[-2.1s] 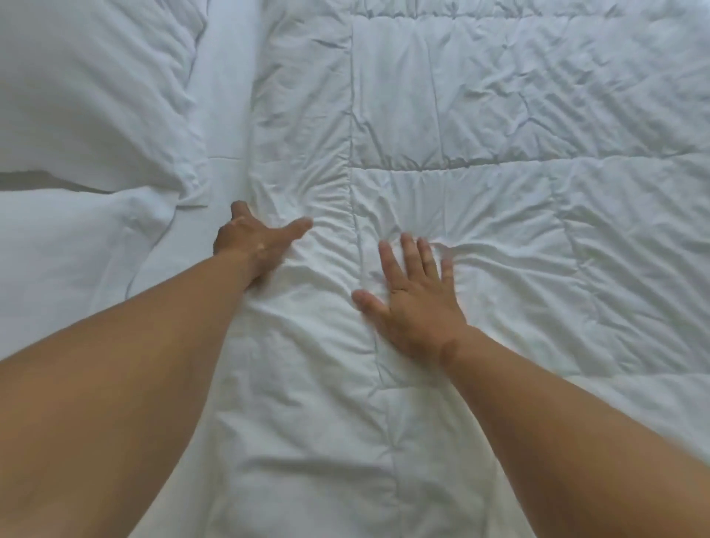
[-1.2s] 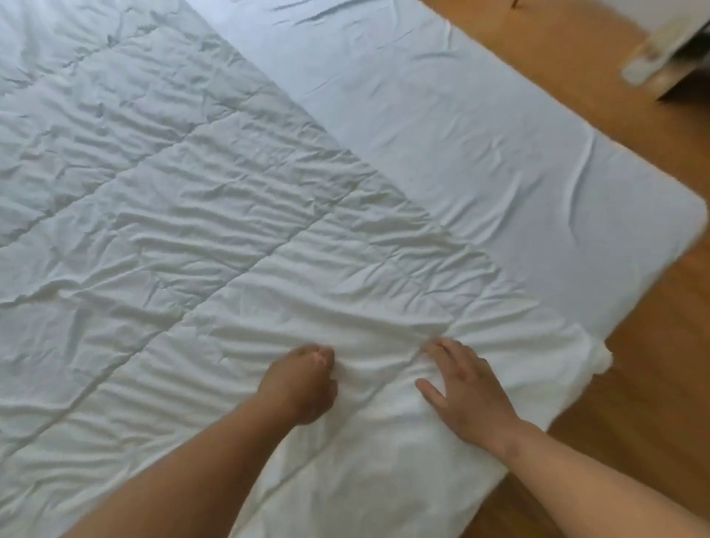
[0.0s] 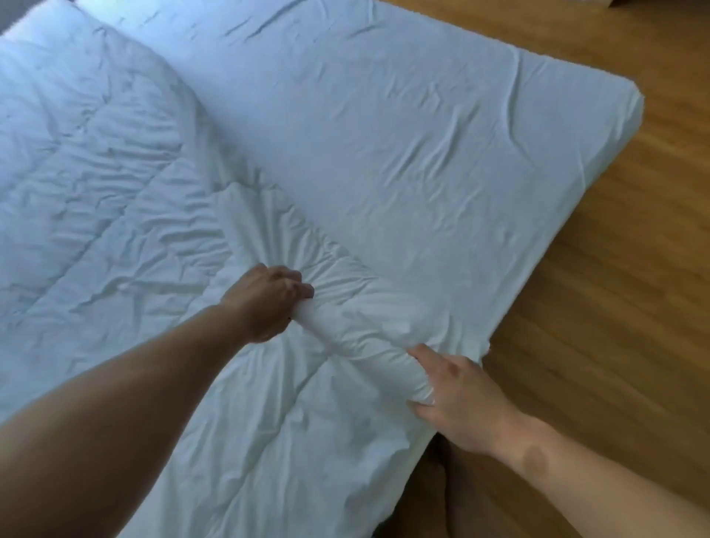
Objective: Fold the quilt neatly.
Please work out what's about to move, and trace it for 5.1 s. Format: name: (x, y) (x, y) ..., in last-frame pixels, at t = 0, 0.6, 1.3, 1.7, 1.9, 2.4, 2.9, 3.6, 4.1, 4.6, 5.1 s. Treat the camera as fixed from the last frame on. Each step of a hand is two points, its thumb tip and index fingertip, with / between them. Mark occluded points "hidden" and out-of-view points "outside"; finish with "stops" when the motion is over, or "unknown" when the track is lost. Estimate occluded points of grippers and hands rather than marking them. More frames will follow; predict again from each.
white quilt: (189, 288) (121, 397) (110, 472) (163, 454) (156, 460) (138, 477) (171, 489) (108, 422) (89, 355) (62, 339) (85, 331)
left hand: (289, 305)/(305, 304) (118, 524)/(139, 492) (48, 514)/(46, 511) outside outside outside outside (44, 468)/(10, 488) (21, 361)/(25, 376) (5, 408)/(9, 429) (52, 354)/(29, 336)
right hand: (404, 400)/(397, 354) outside outside outside outside (274, 504)/(312, 409) (372, 537)/(379, 480) (179, 407)/(187, 341) (124, 360)/(137, 314) (131, 364)/(143, 322) (125, 322)/(129, 283)

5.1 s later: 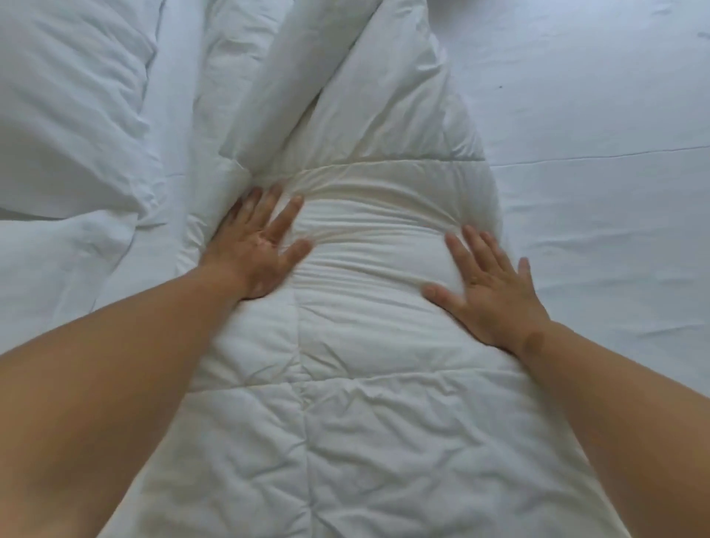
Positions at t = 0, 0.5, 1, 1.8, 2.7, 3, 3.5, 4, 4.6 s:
white quilt: (349, 244) (372, 333) outside outside stops
left hand: (305, 243)/(294, 198) outside/(305, 488) outside unknown
right hand: (426, 288)/(448, 237) outside/(421, 449) outside unknown

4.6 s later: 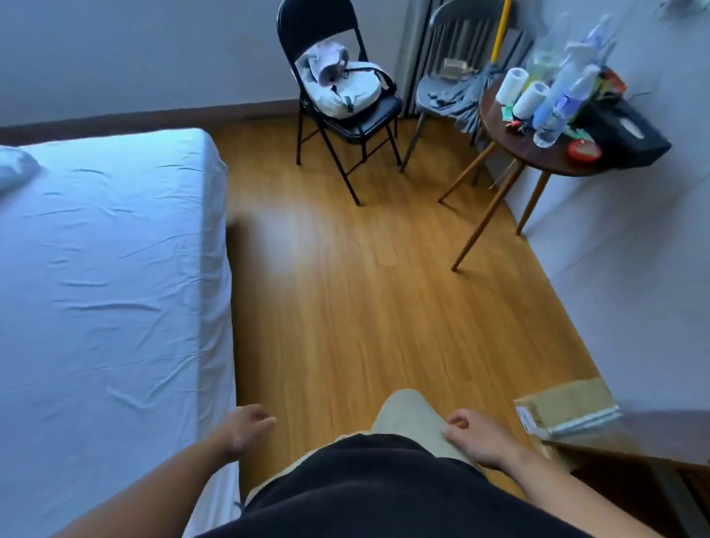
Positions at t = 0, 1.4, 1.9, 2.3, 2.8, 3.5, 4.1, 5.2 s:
white quilt: (16, 169) (16, 169) (16, 169) (16, 169) (16, 169) (16, 169) outside outside
left hand: (276, 419)/(272, 423) (173, 102)/(174, 110) (156, 66)/(164, 67) (79, 31)/(86, 36) (37, 52)/(46, 53) outside outside outside
right hand: (441, 431)/(445, 429) (272, 70)/(279, 79) (217, 6)/(231, 21) outside outside outside outside outside

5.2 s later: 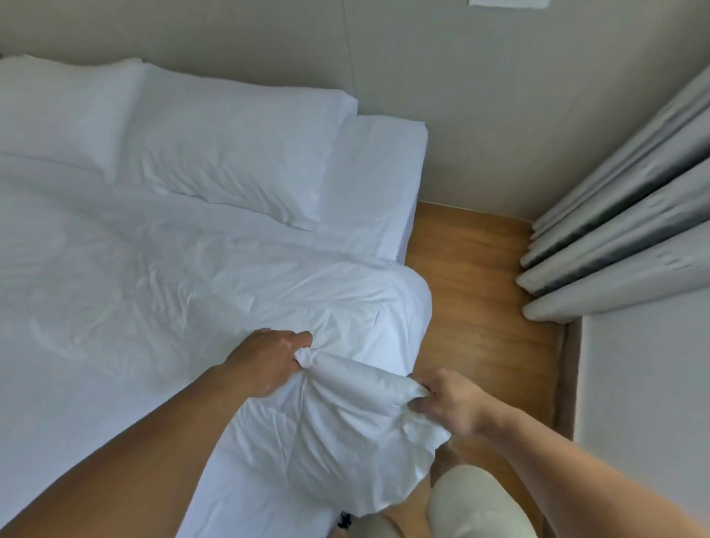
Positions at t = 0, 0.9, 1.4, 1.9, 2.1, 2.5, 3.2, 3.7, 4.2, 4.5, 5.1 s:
white quilt: (222, 322) (326, 294) (297, 288) (142, 270) (142, 270) (147, 282) (261, 310) (261, 310) (261, 310) (261, 310) (297, 319)
left hand: (300, 358)/(298, 355) (371, 265)/(360, 256) (344, 260)/(324, 254) (220, 274)/(208, 268) (167, 286)/(145, 282) (188, 309)/(169, 313) (122, 294)/(97, 297) (218, 309)/(198, 299) (307, 347)/(283, 336) (349, 359)/(320, 347) (356, 390)/(331, 432)
right hand: (418, 407)/(423, 411) (393, 278)/(406, 271) (410, 271)/(422, 279) (272, 253)/(266, 233) (216, 242)/(220, 221) (207, 234)/(226, 233) (135, 266)/(119, 255) (232, 277)/(204, 281) (319, 294)/(297, 292) (339, 298)/(318, 291) (387, 287)/(376, 261)

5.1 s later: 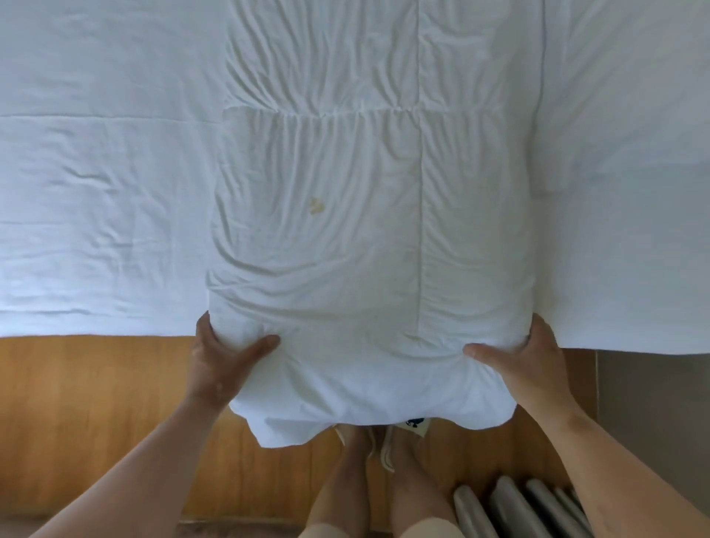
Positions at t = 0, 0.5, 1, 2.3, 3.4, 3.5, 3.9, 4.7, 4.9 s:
white quilt: (372, 200) (373, 201) (369, 181) hidden outside outside outside outside outside
left hand: (281, 339)/(222, 310) (274, 410)/(268, 378) (237, 463)/(249, 407) unknown
right hand: (463, 349)/(502, 311) (473, 407)/(463, 362) (485, 474)/(474, 424) unknown

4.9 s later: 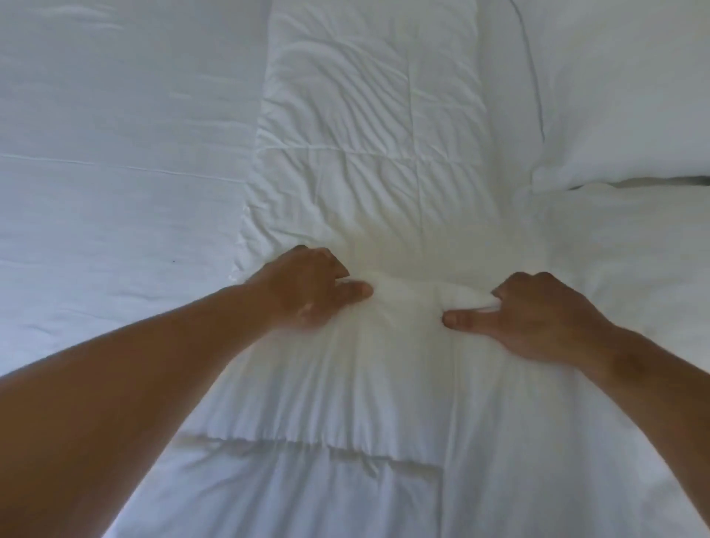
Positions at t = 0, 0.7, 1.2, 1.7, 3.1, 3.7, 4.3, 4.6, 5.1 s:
white quilt: (383, 288) (378, 270) (374, 302) (375, 417) (386, 497) (374, 433) (374, 433) (374, 433) (382, 466)
left hand: (368, 279)/(333, 305) (311, 288)/(288, 273) (313, 287)/(297, 253) (288, 423)/(297, 355) outside outside (297, 535)/(290, 435) outside/(189, 461) outside
right hand: (440, 317)/(492, 319) (444, 291)/(476, 301) (432, 283)/(476, 249) (423, 437)/(424, 375) outside outside outside/(464, 442) outside/(564, 522) outside

